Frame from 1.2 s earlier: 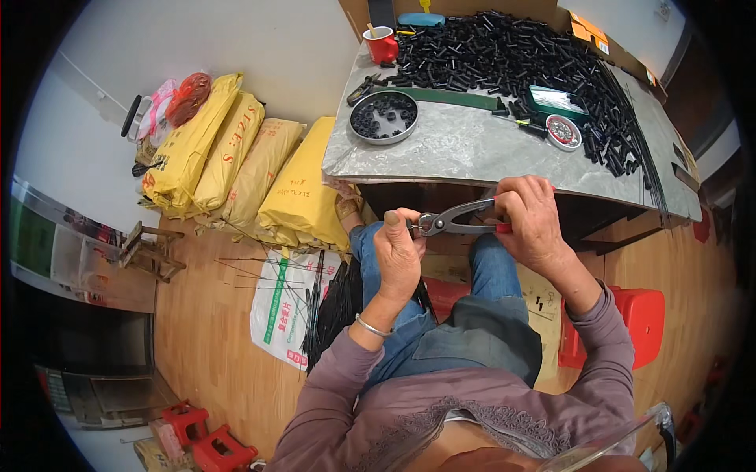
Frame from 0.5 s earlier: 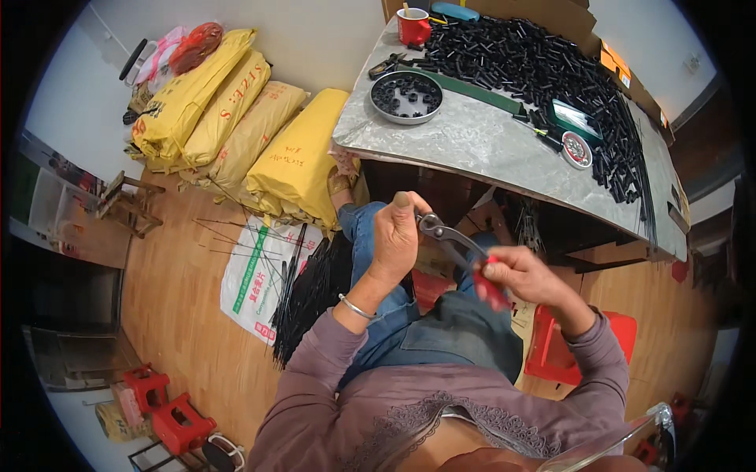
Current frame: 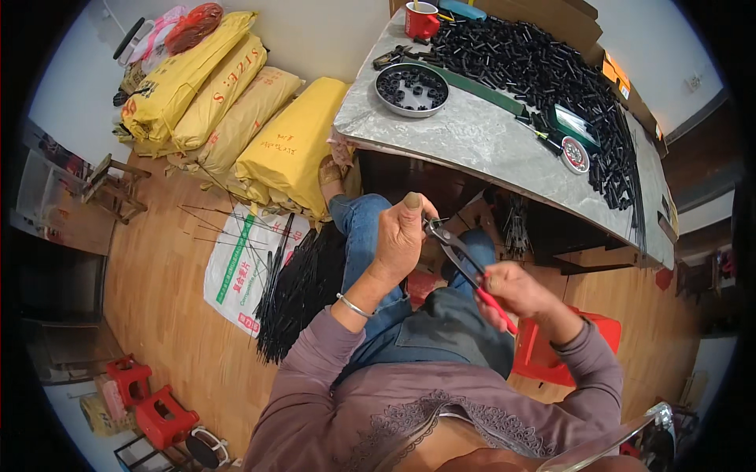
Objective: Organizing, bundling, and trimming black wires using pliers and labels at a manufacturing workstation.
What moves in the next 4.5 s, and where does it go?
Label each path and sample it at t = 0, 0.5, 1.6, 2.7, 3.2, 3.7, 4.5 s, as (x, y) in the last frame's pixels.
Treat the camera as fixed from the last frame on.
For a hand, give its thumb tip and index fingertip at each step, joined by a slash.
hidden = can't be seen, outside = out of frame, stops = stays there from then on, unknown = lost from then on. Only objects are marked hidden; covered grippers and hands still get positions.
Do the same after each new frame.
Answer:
red-handled end-cutting pliers: (463, 261) (454, 265) (524, 169) (522, 165) (450, 183) (455, 189) (459, 191)
bundle of black wires: (426, 224) (424, 223) (418, 261) (436, 243) (407, 254) (409, 241) (413, 245)
left hand: (411, 194)/(434, 224) (405, 193)/(432, 222) (400, 194)/(425, 225) (430, 214)/(446, 193) (395, 219)/(412, 196) (405, 218)/(421, 197) (410, 219)/(424, 200)
right hand: (492, 282)/(485, 296) (463, 292)/(451, 302) (543, 186)/(544, 177) (502, 168)/(501, 192) (421, 199)/(418, 214) (422, 207)/(420, 216) (426, 209)/(425, 219)

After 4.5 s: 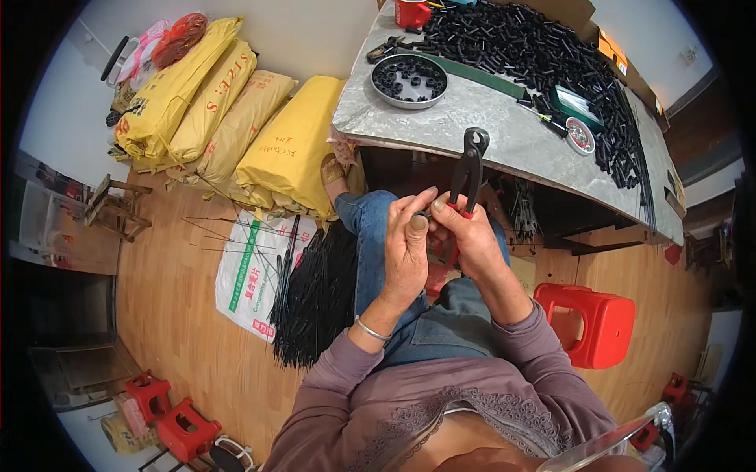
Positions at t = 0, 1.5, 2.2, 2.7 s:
red-handled end-cutting pliers: (468, 183) (469, 186) (440, 220) (453, 263)
bundle of black wires: (425, 242) (425, 243) (412, 259) (411, 262)
left hand: (421, 217)/(433, 195) (422, 218)/(434, 194) (387, 204)/(426, 206) (377, 191)/(427, 222)
right hand: (436, 203)/(435, 214) (435, 208)/(435, 217) (423, 244)/(411, 229) (467, 294)/(447, 286)

